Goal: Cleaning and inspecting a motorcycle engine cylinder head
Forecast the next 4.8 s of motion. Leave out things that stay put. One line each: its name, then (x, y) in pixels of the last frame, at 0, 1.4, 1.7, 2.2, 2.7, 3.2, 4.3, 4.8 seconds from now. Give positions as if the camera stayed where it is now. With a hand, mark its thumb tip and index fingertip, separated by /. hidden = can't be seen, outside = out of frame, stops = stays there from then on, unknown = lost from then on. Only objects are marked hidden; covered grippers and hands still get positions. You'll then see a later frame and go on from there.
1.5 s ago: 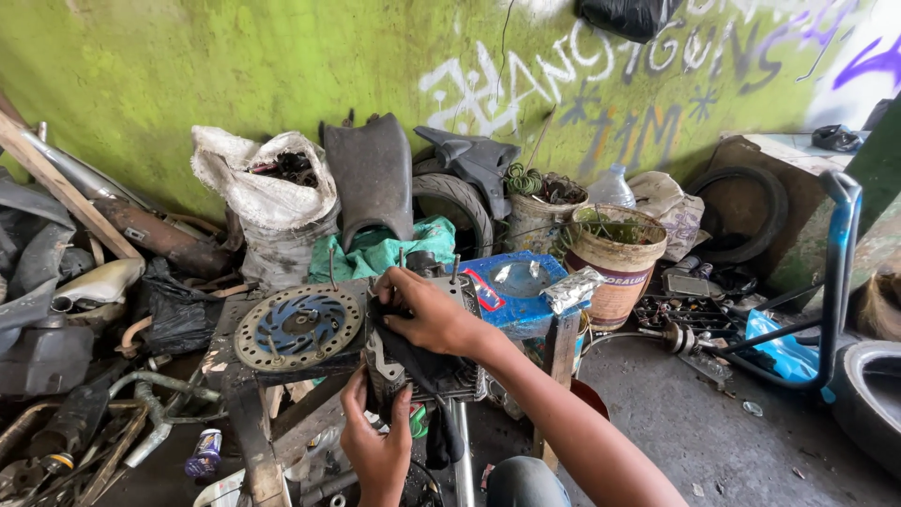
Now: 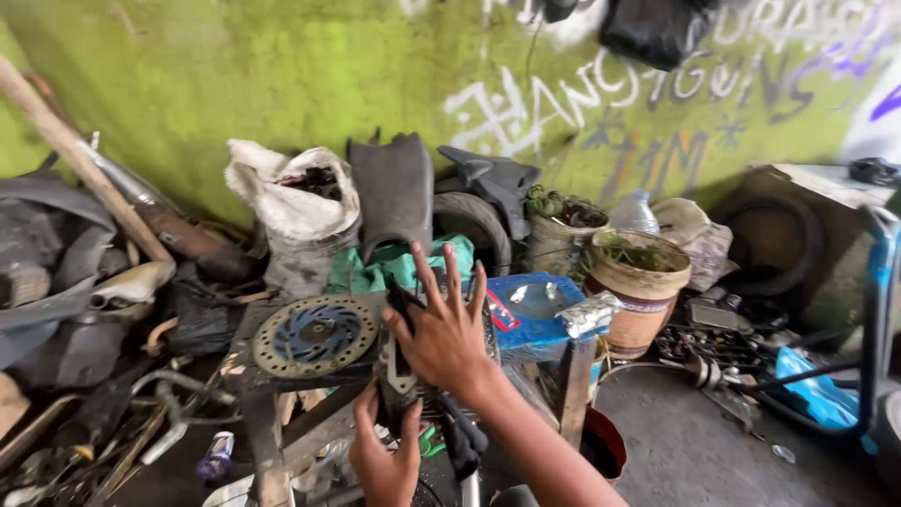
black cleaning cloth: (448, 408) (459, 397) (456, 398) (452, 401) (457, 382) (552, 415) (472, 346) (474, 331)
left hand: (418, 410)/(380, 386) (410, 411)/(367, 384) (414, 410)/(373, 384) (413, 409)/(373, 385) (414, 409)/(372, 384) (414, 418)/(375, 383) (537, 431)/(512, 419) (544, 426)/(550, 417)
right hand: (385, 314)/(402, 297) (458, 284)/(453, 281) (439, 308)/(415, 296) (425, 301)/(398, 290) (476, 353)/(456, 323) (601, 373)/(617, 366) (499, 283)/(459, 309) (448, 347)/(442, 328)

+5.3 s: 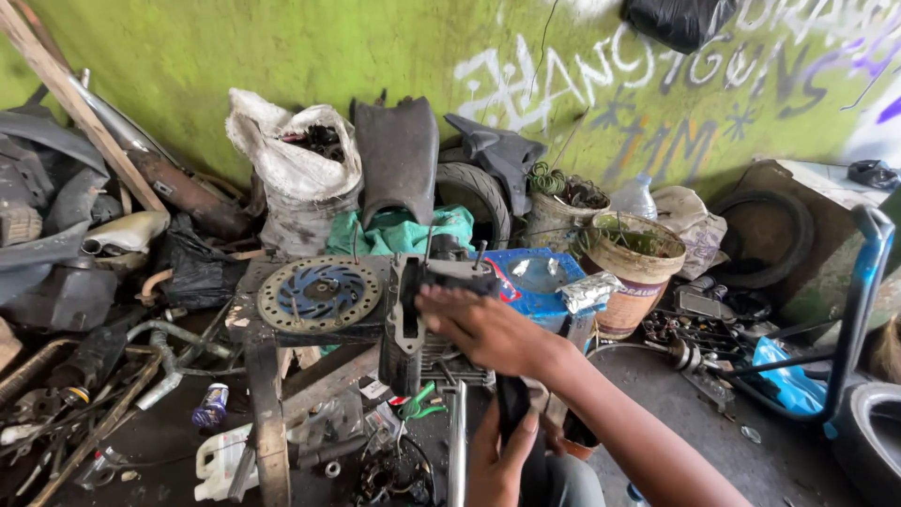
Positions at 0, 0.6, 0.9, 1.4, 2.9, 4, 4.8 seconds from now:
black cleaning cloth: (493, 352) (459, 366) (438, 370) (442, 372) (456, 383) (471, 384) (435, 358)
left hand: (534, 423)/(540, 394) (472, 435)/(478, 416) (451, 435)/(455, 410) (454, 445)/(459, 432) (474, 455)/(483, 441) (512, 492)/(516, 476) (402, 446)/(406, 428)
right hand: (433, 324)/(419, 303) (397, 312)/(401, 278) (402, 324)/(395, 291) (389, 307)/(383, 276) (397, 313)/(392, 292) (426, 329)/(447, 296) (416, 334)/(420, 289)

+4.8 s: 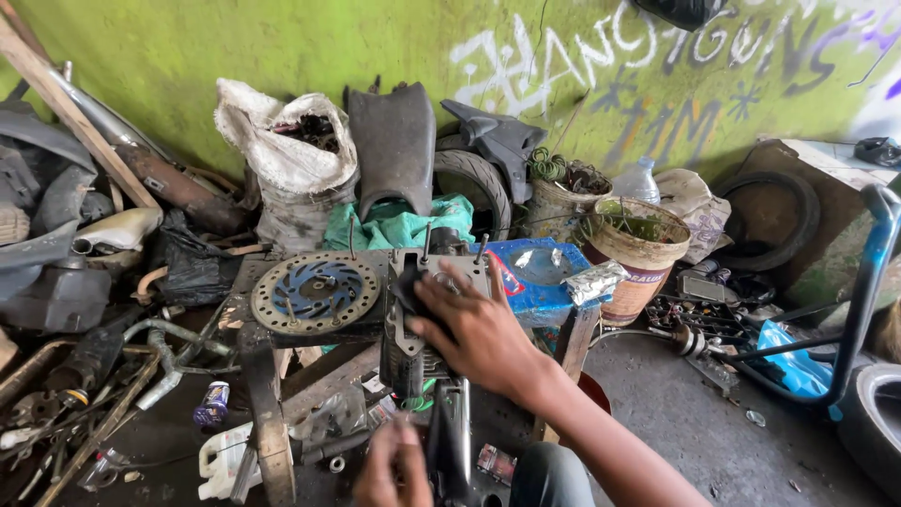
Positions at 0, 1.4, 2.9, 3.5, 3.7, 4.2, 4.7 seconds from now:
black cleaning cloth: (436, 352) (437, 356) (487, 450) (475, 420) (471, 355) (460, 296) (437, 331)
left hand: (405, 439)/(408, 421) (403, 374)/(374, 340) (473, 458)/(474, 450) (454, 426)/(451, 396) (440, 339)/(435, 338) (463, 376)/(457, 344) (442, 421)/(419, 404)
right hand: (416, 328)/(419, 281) (441, 297)/(464, 305) (506, 430)/(482, 416) (509, 407)/(499, 408) (521, 320)/(492, 308) (457, 302)/(471, 268) (416, 305)/(439, 261)

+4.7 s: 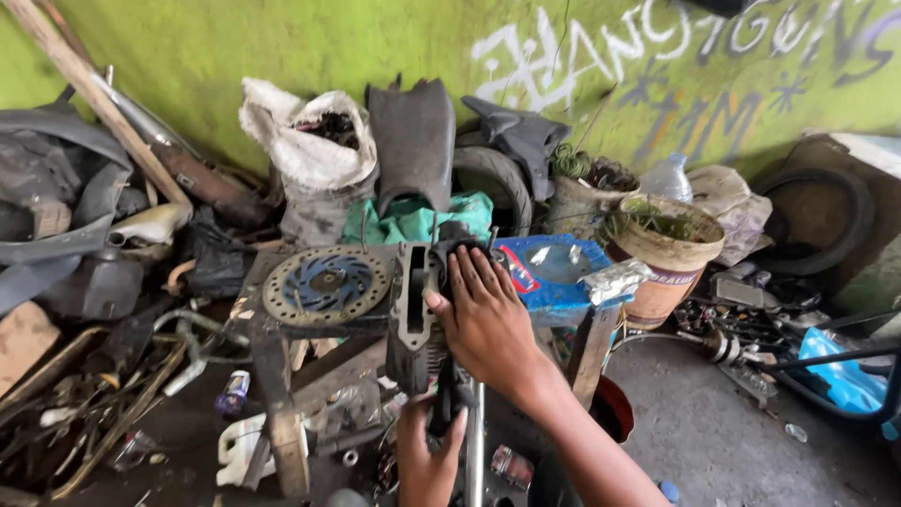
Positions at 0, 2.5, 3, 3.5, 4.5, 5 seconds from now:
black cleaning cloth: (453, 331) (420, 369) (415, 370) (418, 374) (409, 377) (400, 404)
right hand: (430, 304)/(455, 260) (409, 309)/(399, 277) (405, 328)/(401, 296) (410, 357)/(399, 287) (418, 363)/(427, 295) (393, 372)/(402, 326)

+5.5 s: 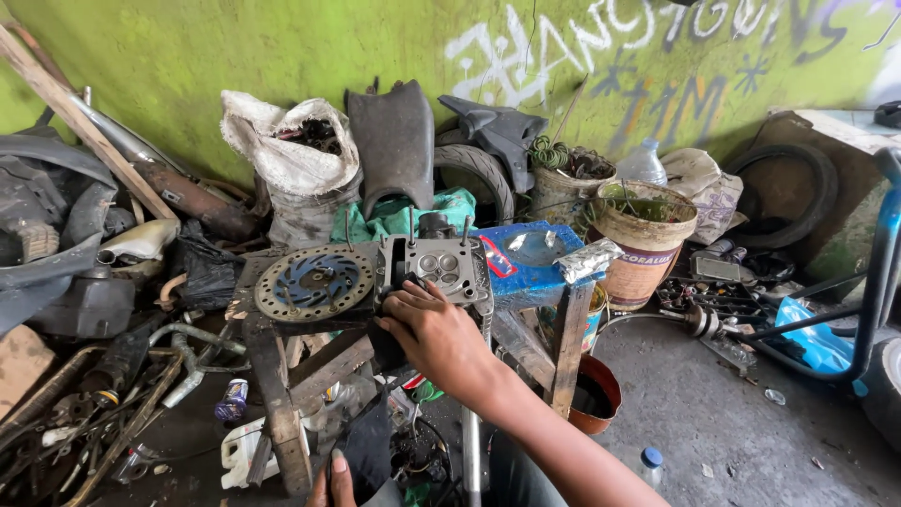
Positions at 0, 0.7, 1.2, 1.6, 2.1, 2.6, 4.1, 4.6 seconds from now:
black cleaning cloth: (380, 387) (391, 389) (434, 379) (488, 403) (398, 381) (389, 370) (434, 246) (451, 254)
right hand: (384, 322)/(386, 312) (393, 343)/(385, 309) (477, 338)/(451, 303) (552, 290)/(553, 262) (434, 307)/(421, 279) (415, 319)/(414, 287) (458, 280)/(450, 253) (573, 347)/(559, 324)

